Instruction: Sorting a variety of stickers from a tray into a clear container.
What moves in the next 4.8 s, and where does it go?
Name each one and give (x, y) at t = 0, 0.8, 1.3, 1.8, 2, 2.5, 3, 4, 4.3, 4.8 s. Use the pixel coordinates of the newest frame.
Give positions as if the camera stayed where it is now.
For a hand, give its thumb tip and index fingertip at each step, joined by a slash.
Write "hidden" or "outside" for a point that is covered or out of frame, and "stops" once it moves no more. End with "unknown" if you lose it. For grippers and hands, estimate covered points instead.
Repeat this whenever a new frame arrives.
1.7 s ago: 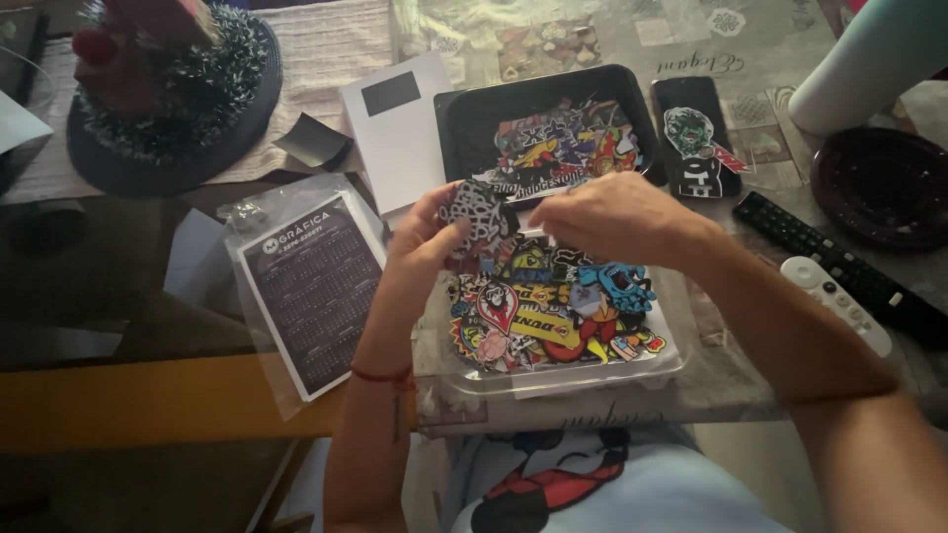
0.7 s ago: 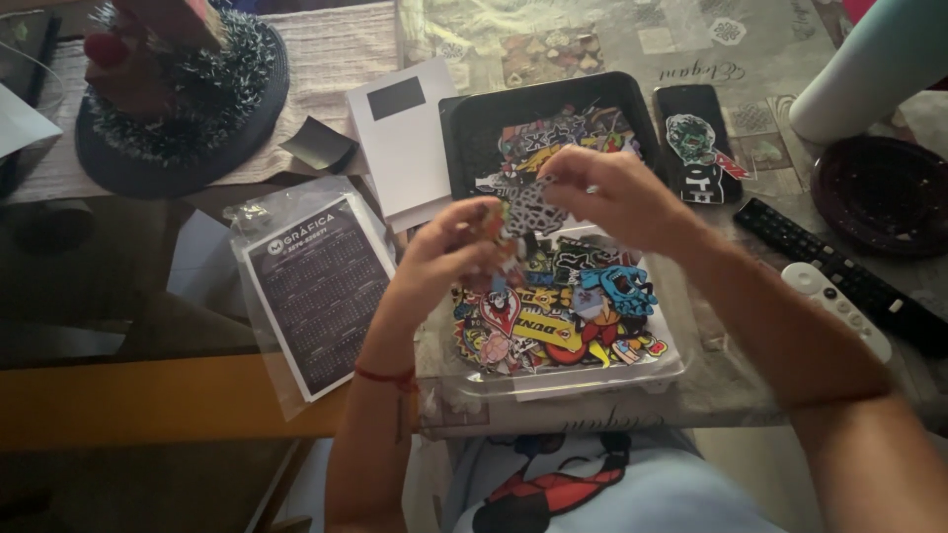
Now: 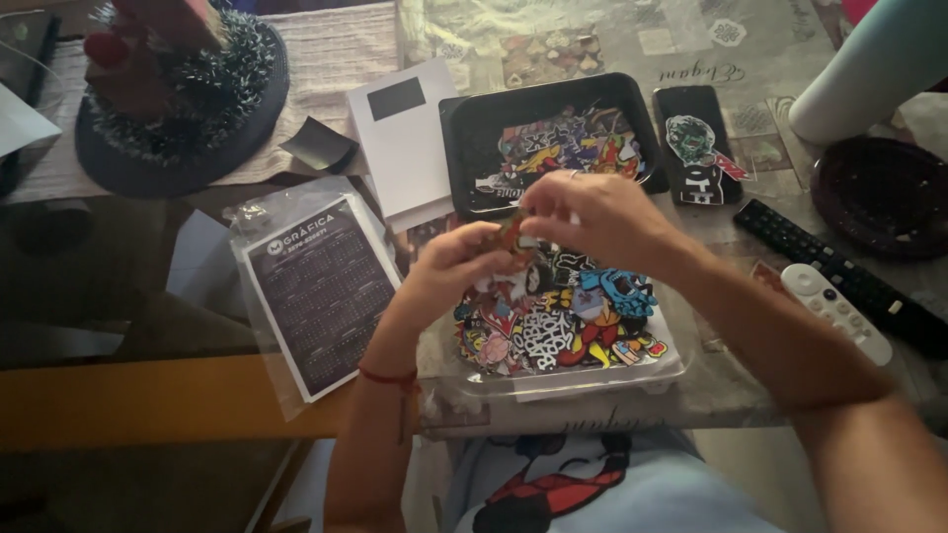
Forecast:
orange flame sticker: (511, 235) (554, 303) stops
gray and white cartoon sticker: hidden (499, 239) (511, 236) (516, 230) (520, 226) (505, 285) (497, 305) (497, 305) hidden hidden
red and white cartoon sticker: hidden hidden (489, 263) (488, 266) (483, 263) (442, 229) (478, 248) (491, 288) stops
gray and dark red character sticker: hidden hidden hidden hidden hidden (462, 203) (500, 217) (490, 219) (483, 218) (474, 215)
left hand: (514, 263)/(521, 244) (493, 236)/(498, 206) (488, 235)/(499, 209) (481, 233)/(492, 213) (479, 231)/(489, 212) (427, 205)/(430, 186) (469, 220)/(477, 196) (472, 220)/(472, 193) (464, 214)/(465, 187) (449, 210)/(448, 184)
right hand: (527, 228)/(529, 214) (527, 237)/(540, 234) (540, 226)/(534, 217) (548, 217)/(536, 202) (546, 214)/(532, 205) (529, 266)/(517, 265) (527, 219)/(532, 189) (520, 254)/(513, 253) (525, 234)/(520, 241) (511, 311)/(507, 269)

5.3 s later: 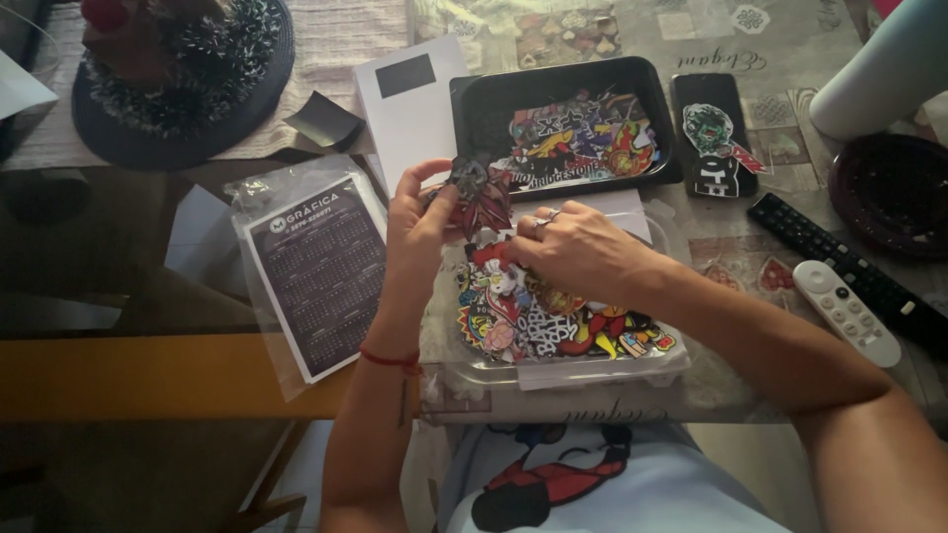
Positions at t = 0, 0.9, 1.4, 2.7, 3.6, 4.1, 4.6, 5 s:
gray and dark red character sticker: (478, 194) (492, 200) (516, 239) (545, 289) stops
red woodpecker sticker: hidden hidden hidden (500, 240) (498, 229) (496, 224) (483, 229) (495, 247)
orange Powerpuff Girl sticker: hidden hidden hidden hidden (566, 208) (546, 253) (574, 272) (590, 272)
left hand: (452, 191)/(450, 162) (468, 195)/(472, 168) (505, 223)/(512, 199) (494, 226)/(501, 171) (479, 205)/(489, 196) (477, 201)/(487, 199) (468, 197)/(478, 195) (500, 222)/(504, 223)
right hand: (523, 261)/(521, 254) (541, 273)/(519, 278) (537, 227)/(544, 207) (536, 214)/(541, 202) (578, 194)/(572, 187) (555, 243)/(544, 250) (584, 260)/(579, 268) (598, 253)/(589, 268)

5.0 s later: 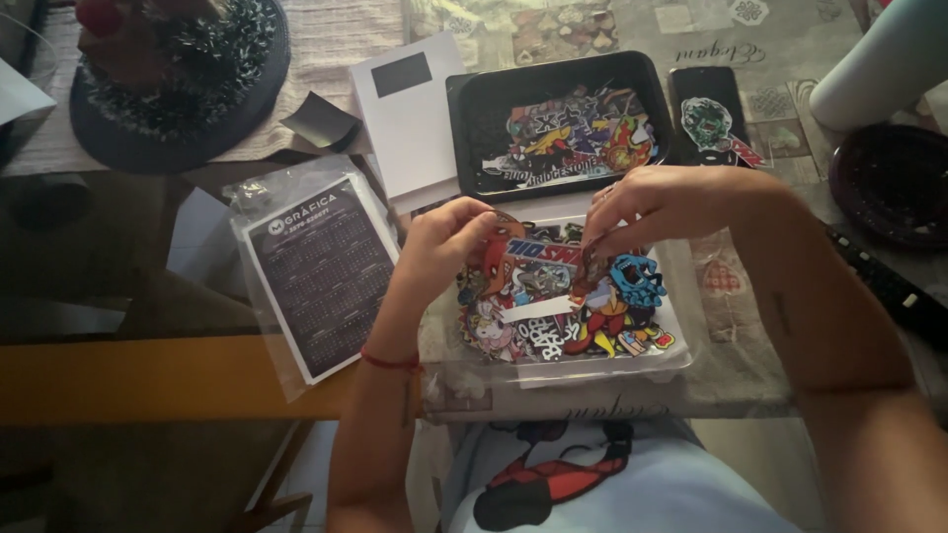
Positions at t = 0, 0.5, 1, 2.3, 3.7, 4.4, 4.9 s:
red woodpecker sticker: (493, 244) (491, 228) (477, 319) stops
orange Powerpuff Girl sticker: (588, 268) (571, 261) (581, 245) (475, 211) (471, 201) (486, 207) (494, 216)
red and yellow cartoon sticker: hidden hidden hidden (473, 207) (469, 199) (488, 205) (496, 211)
red and blue Amsoil logo sticker: (542, 252) (542, 252) (542, 252) (518, 264) (521, 269) (717, 87) (704, 111)
left hand: (497, 219)/(502, 220) (489, 210)/(493, 213) (497, 305)/(503, 298) (471, 211)/(465, 210) (470, 203)/(462, 205) (483, 208)/(484, 207) (486, 216)/(490, 212)
right hand: (596, 249)/(587, 264) (571, 240)/(568, 245) (588, 229)/(572, 232) (540, 313)/(538, 290) (541, 282)/(550, 252) (724, 105)/(724, 85) (710, 98)/(721, 75)

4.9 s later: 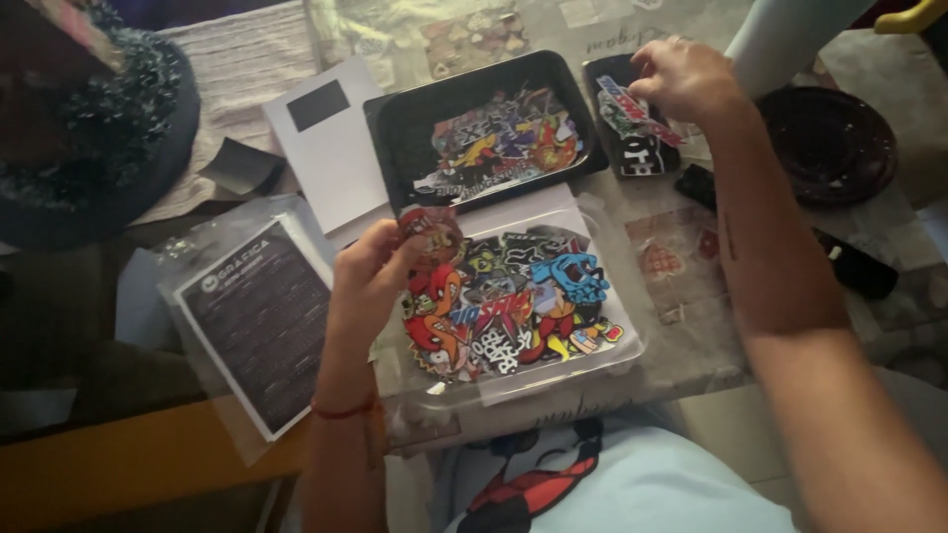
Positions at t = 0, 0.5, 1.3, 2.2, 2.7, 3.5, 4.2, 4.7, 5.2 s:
orange Powerpuff Girl sticker: (430, 240) (450, 256) (488, 256) (501, 298) stops
red and yellow cartoon sticker: (430, 235) (446, 252) (420, 263) (434, 282) stops
left hand: (420, 243)/(424, 237) (450, 262)/(450, 254) (425, 268)/(431, 257) (411, 247)/(418, 247) (423, 246)/(428, 241) stops
right hand: (625, 87)/(633, 63) (478, 247)/(482, 238) (509, 237)/(505, 239) (525, 111)/(523, 112) (473, 151)/(471, 118) (469, 165)/(463, 123) (485, 185)/(476, 139) (482, 147)/(479, 123) (483, 136)/(482, 114)

